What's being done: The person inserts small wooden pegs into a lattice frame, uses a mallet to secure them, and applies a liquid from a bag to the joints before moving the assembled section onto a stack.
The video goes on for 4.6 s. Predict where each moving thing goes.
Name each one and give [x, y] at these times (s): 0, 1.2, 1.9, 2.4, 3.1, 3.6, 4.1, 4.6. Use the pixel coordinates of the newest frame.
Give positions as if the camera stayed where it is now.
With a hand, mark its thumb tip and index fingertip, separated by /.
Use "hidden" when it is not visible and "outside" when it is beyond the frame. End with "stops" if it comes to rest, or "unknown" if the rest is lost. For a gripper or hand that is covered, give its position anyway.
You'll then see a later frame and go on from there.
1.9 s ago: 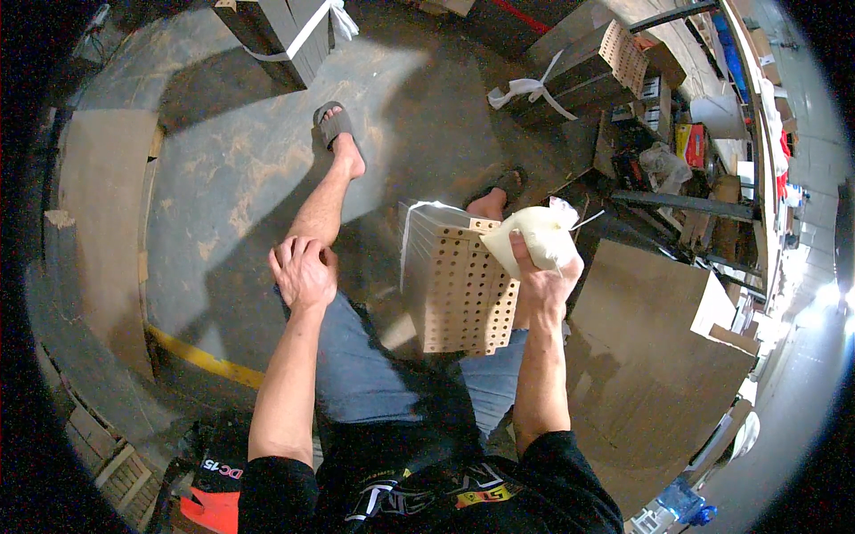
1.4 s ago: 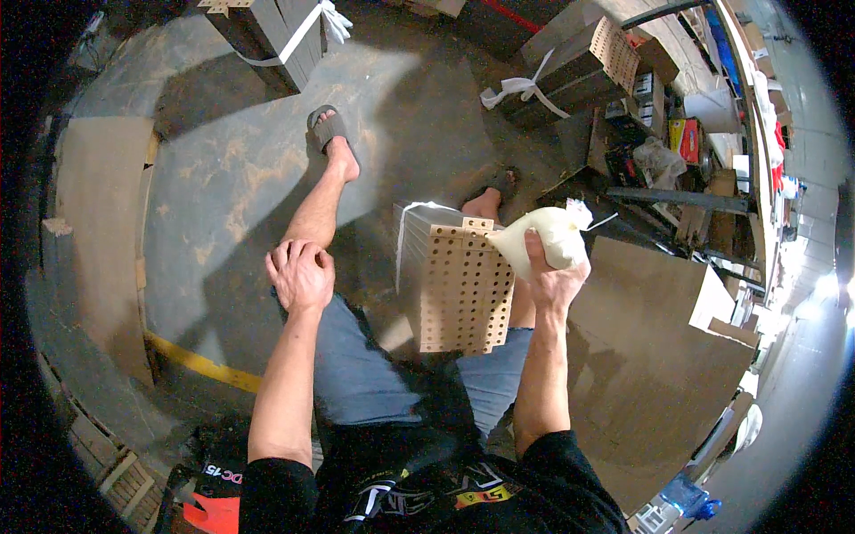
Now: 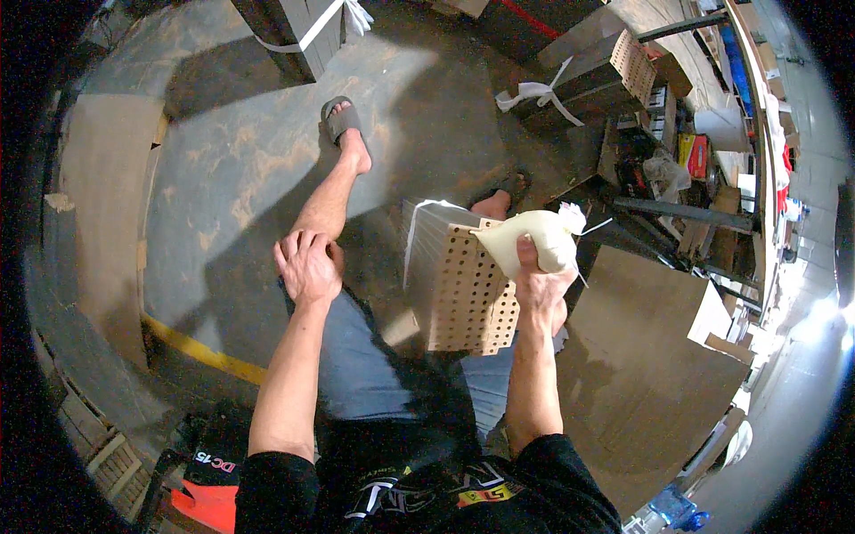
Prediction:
white plastic glue bag: [529, 240] [513, 238] [521, 246] [513, 246] [524, 259] [531, 264] [508, 254] [510, 266]
right hand: [518, 237]/[534, 225] [496, 236]/[516, 220] [501, 245]/[523, 231] [495, 241]/[515, 230] [511, 257]/[530, 249] [513, 262]/[534, 248] [487, 256]/[517, 242] [491, 269]/[513, 250]

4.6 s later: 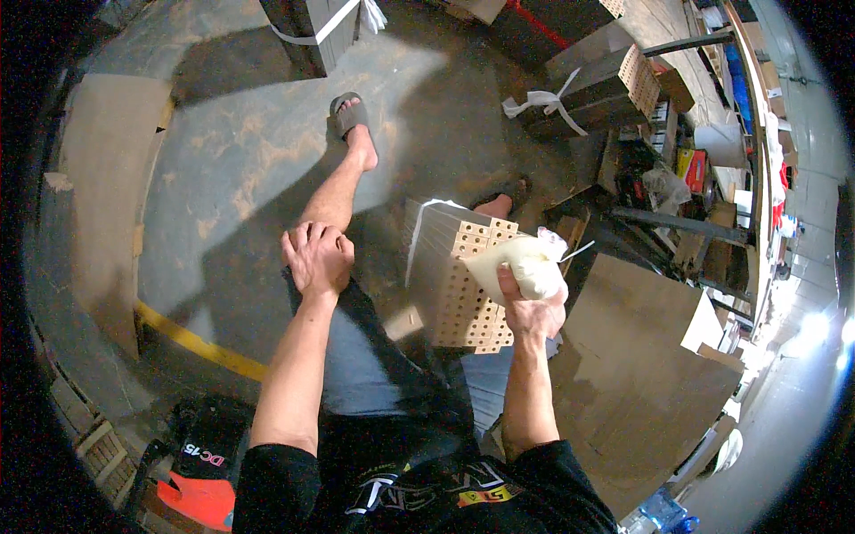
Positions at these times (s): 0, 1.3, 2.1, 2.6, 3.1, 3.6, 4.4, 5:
white plastic glue bag: [517, 266] [524, 280] [516, 280] [519, 285] [505, 289] [518, 290] [514, 299] [504, 298]
right hand: [499, 268]/[520, 250] [507, 276]/[526, 263] [501, 280]/[517, 265] [500, 283]/[521, 270] [484, 290]/[508, 276] [507, 287]/[523, 276] [501, 299]/[519, 291] [483, 296]/[509, 282]

